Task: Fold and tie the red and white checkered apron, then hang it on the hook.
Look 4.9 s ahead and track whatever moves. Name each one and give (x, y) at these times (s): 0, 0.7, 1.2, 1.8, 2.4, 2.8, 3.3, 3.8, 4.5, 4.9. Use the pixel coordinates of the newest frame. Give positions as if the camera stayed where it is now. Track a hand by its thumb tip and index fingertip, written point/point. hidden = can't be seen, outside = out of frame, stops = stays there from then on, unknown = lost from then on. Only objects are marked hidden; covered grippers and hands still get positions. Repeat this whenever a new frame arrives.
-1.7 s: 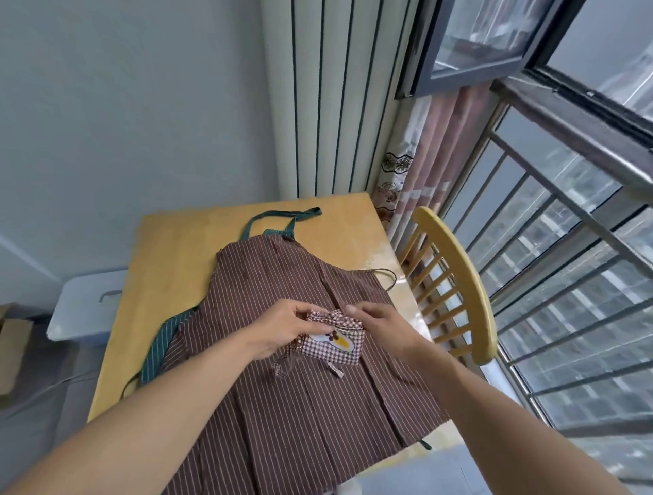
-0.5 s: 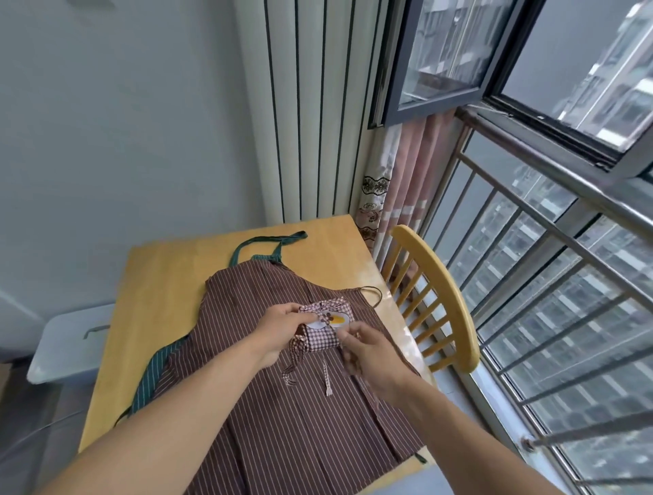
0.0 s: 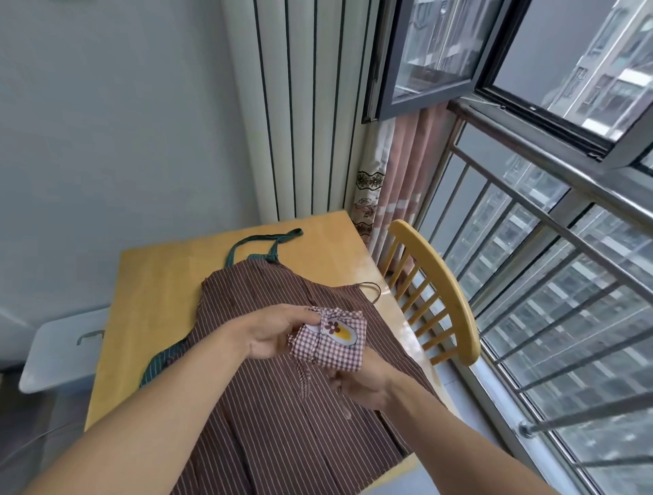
red and white checkered apron: (330, 339) (298, 356) (308, 345) (306, 290) (324, 338) (324, 315) (313, 307) (310, 343) (320, 368) (287, 379)
left hand: (323, 325)/(328, 331) (295, 339)/(298, 344) (298, 327)/(307, 328) (288, 287)/(285, 283) (312, 326)/(320, 309) (307, 308)/(311, 294) (296, 313)/(301, 309) (302, 350)/(312, 351) (307, 362)/(316, 360) (291, 366)/(293, 364)
right hand: (322, 349)/(312, 351) (330, 308)/(318, 296) (352, 281)/(342, 285) (339, 313)/(332, 322) (322, 288)/(313, 283) (335, 323)/(325, 314) (326, 330)/(323, 321) (312, 336)/(307, 330) (324, 353)/(323, 350) (298, 370)/(291, 374)

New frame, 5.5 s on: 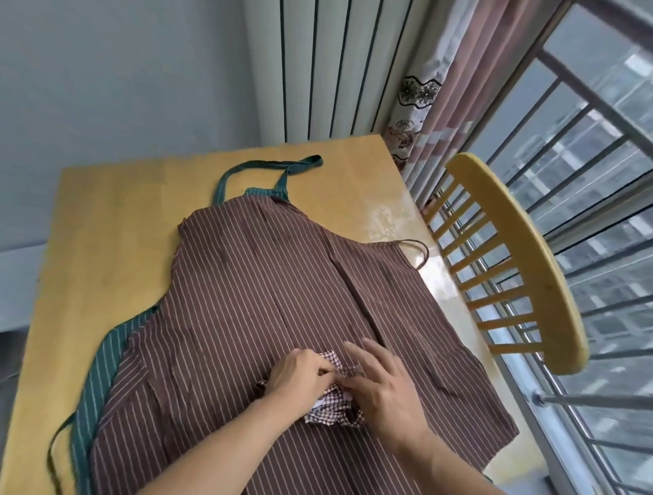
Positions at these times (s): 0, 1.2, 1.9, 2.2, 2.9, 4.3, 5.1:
red and white checkered apron: (332, 393) (331, 397) (324, 388) (327, 407) (331, 398) (345, 396) (333, 412)
left hand: (339, 369)/(339, 373) (325, 365)/(318, 381) (322, 367)/(326, 379) (327, 374)/(328, 387) (314, 380)/(323, 377) (330, 381)/(334, 375) (302, 394)/(308, 385)
right hand: (345, 391)/(338, 381) (333, 389)/(336, 397) (331, 375)/(324, 374) (334, 378)/(329, 381) (346, 387)/(346, 394) (384, 370)/(375, 376) (345, 416)/(348, 415)

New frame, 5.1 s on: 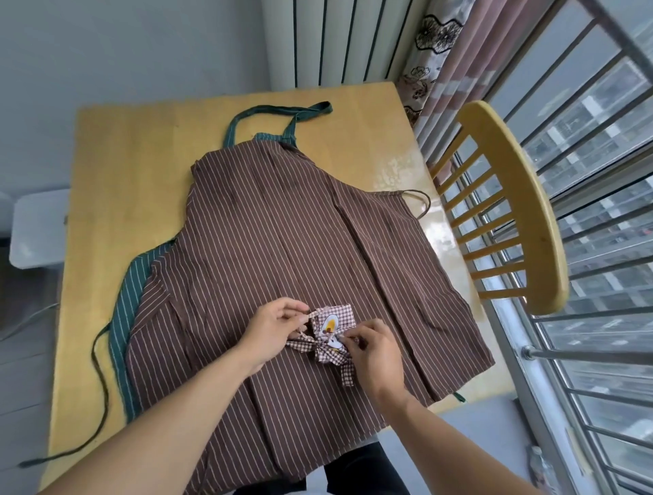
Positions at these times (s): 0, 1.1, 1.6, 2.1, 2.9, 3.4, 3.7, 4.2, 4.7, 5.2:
red and white checkered apron: (330, 335) (331, 346) (331, 347) (329, 348) (325, 349) (330, 346) (328, 346) (331, 350) stops
left hand: (303, 318)/(308, 311) (339, 331)/(339, 324) (342, 336)/(341, 333) (330, 316)/(332, 320) (324, 320)/(322, 326) (316, 320)/(317, 324) (310, 315)/(314, 322) (337, 319)/(333, 299) (340, 338)/(335, 286) (342, 343)/(340, 303)
right hand: (340, 339)/(343, 339) (332, 331)/(333, 327) (323, 324)/(330, 313) (334, 330)/(340, 327) (327, 326)/(326, 326) (335, 325)/(340, 327) (344, 333)/(347, 339) (340, 330)/(338, 324) (339, 336)/(341, 316) (341, 332)/(339, 336)

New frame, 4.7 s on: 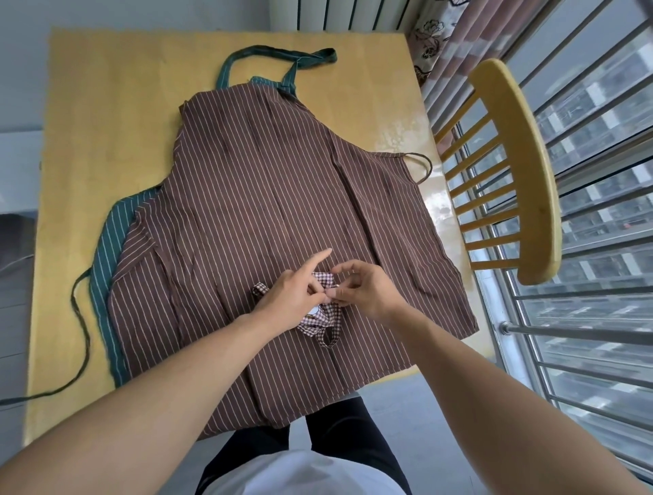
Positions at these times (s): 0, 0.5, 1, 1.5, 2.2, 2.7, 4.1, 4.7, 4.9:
left hand: (330, 296)/(329, 244) (332, 301)/(333, 262) (325, 288)/(320, 285) (323, 295)/(318, 289) (324, 284)/(325, 285) (324, 282)/(325, 286) (319, 296)/(324, 297) stops
right hand: (329, 294)/(333, 275) (331, 290)/(329, 294) (337, 302)/(342, 297) (327, 289)/(326, 287) (336, 294)/(340, 286) (336, 299)/(326, 290) (328, 305)/(329, 298) (331, 305)/(326, 298) (336, 302)/(335, 290)

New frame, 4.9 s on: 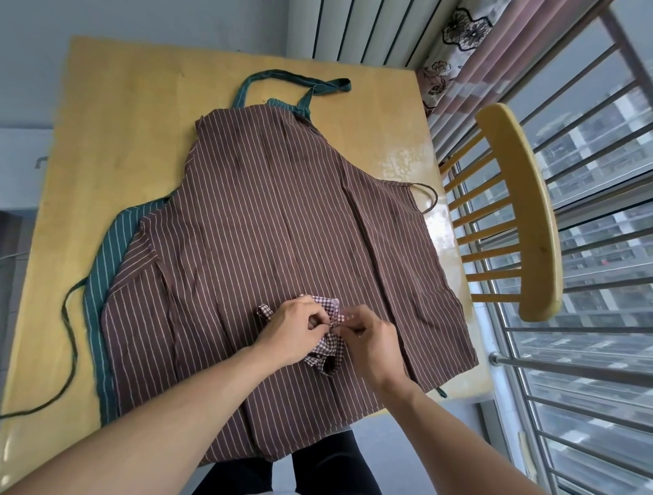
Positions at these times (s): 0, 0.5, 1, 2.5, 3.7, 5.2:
red and white checkered apron: (325, 337) (322, 336) (321, 338) (322, 325) (314, 321) (567, 405)
left hand: (327, 324)/(327, 324) (324, 326)/(327, 326) (325, 324)/(324, 325) (329, 347)/(328, 342) (316, 327)/(304, 306) outside
right hand: (339, 328)/(339, 315) (331, 330)/(329, 328) (332, 324)/(333, 322) (333, 339)/(331, 343) (323, 319)/(330, 323) outside

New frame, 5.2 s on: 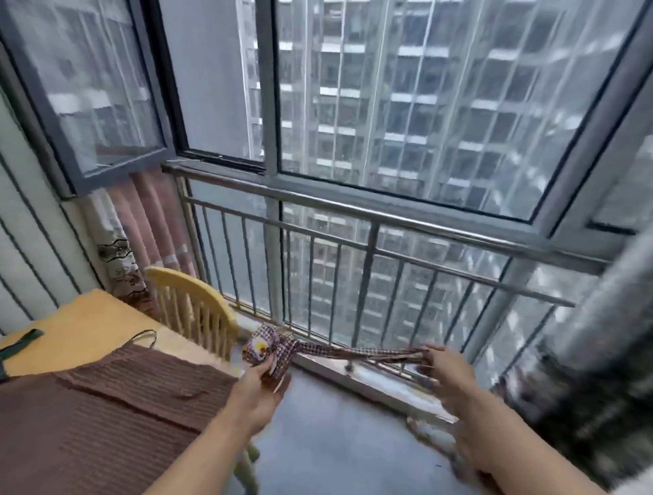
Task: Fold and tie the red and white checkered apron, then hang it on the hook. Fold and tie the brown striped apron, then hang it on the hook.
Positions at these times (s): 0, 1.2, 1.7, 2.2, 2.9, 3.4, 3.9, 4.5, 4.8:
red and white checkered apron: (271, 350) outside hidden hidden hidden hidden hidden hidden hidden
brown striped apron: (107, 418) (107, 418) (107, 418) (107, 418) (107, 418) (107, 418) (107, 418) outside (111, 492)
green striped apron: (12, 352) (12, 352) (12, 352) (12, 352) (12, 352) (12, 352) (12, 352) (12, 352) outside
left hand: (277, 359)/(285, 356) outside unknown
right hand: (421, 363)/(410, 353) outside unknown

